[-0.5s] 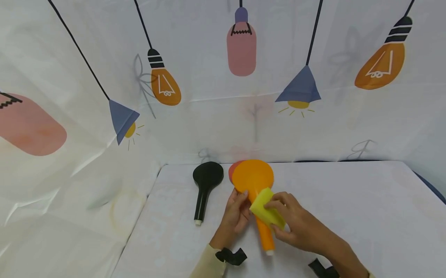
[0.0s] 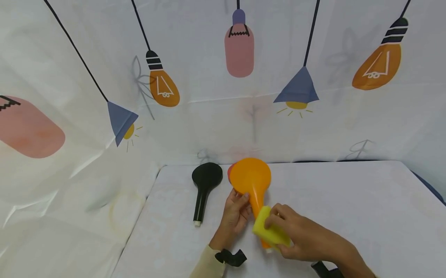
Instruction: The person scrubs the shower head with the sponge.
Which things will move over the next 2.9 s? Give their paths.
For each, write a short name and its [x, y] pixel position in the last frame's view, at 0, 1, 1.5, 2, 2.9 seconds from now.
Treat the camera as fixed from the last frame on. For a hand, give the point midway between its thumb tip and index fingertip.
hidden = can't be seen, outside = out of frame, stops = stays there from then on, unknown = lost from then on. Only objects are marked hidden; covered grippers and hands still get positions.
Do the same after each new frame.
orange shower head: [255, 191] [267, 191] [279, 194] [288, 193] [291, 191]
yellow sponge: [269, 229] [309, 224] [332, 204] [337, 195] [346, 192]
left hand: [247, 189] [259, 189] [273, 190] [282, 188] [284, 188]
right hand: [275, 243] [311, 232] [336, 209] [343, 201] [353, 196]

